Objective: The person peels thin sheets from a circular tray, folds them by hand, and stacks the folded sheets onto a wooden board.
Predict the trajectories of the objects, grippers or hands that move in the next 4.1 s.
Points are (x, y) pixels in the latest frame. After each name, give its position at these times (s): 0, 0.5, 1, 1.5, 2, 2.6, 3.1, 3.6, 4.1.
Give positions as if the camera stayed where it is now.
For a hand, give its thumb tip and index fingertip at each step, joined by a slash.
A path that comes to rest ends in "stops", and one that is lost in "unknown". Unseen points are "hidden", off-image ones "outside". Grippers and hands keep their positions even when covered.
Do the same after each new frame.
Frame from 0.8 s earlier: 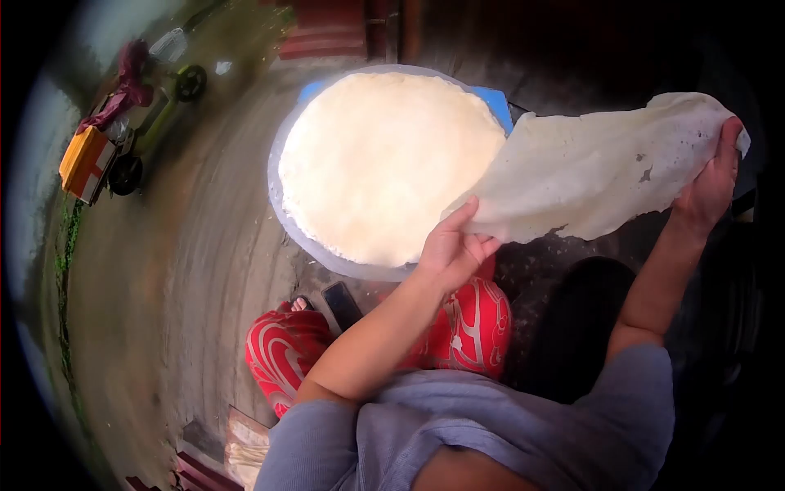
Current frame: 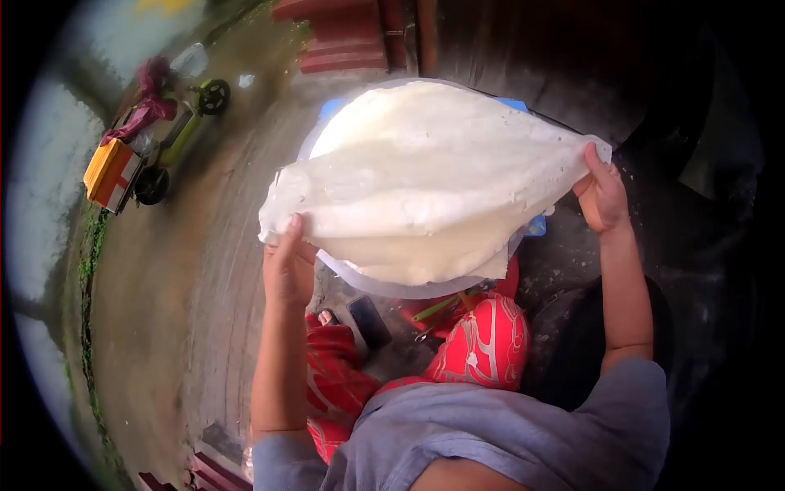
thin pale dough sheet: (429, 184) (427, 253) (403, 204) (416, 203) (425, 203) (391, 207) (378, 215) (378, 215) (405, 202)
left hand: (290, 216)/(298, 198) (332, 328)/(349, 321) (366, 236)/(352, 217) (375, 271)/(367, 245) (446, 257)/(447, 229) (476, 268)/(475, 246) (341, 275)/(348, 282) (324, 282)/(329, 282) (327, 287)/(332, 285)
right hand: (591, 145)/(570, 138) (555, 233)/(543, 221) (437, 192)/(437, 177) (515, 187)/(523, 194) (524, 186)/(531, 190) (409, 244)/(412, 236) (412, 184)/(421, 156) (422, 239)/(422, 229) (508, 179)/(509, 179)

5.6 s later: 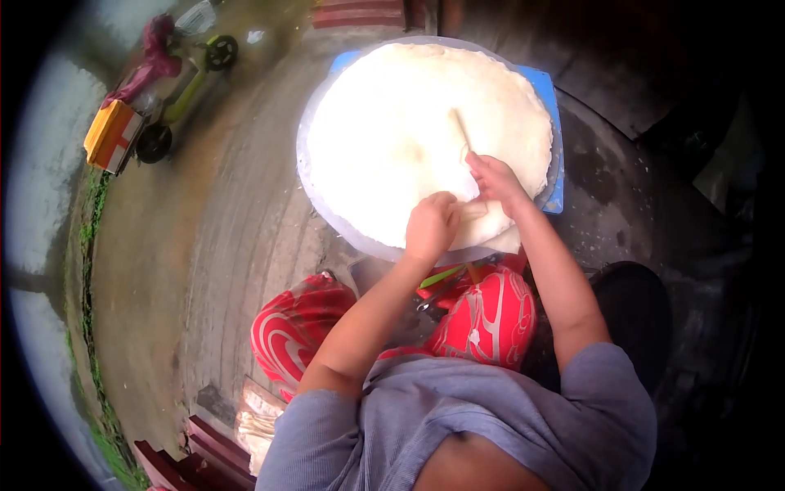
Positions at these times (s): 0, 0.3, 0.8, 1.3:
thin pale dough sheet: (429, 162) (431, 166) (425, 171) (203, 367)
left hand: (454, 211)/(453, 202) (430, 193)/(419, 167) (406, 210)/(392, 188) (195, 375)/(232, 329)
right hand: (466, 161)/(465, 163) (459, 187)/(463, 168) (446, 172)/(451, 154) (168, 362)/(152, 297)

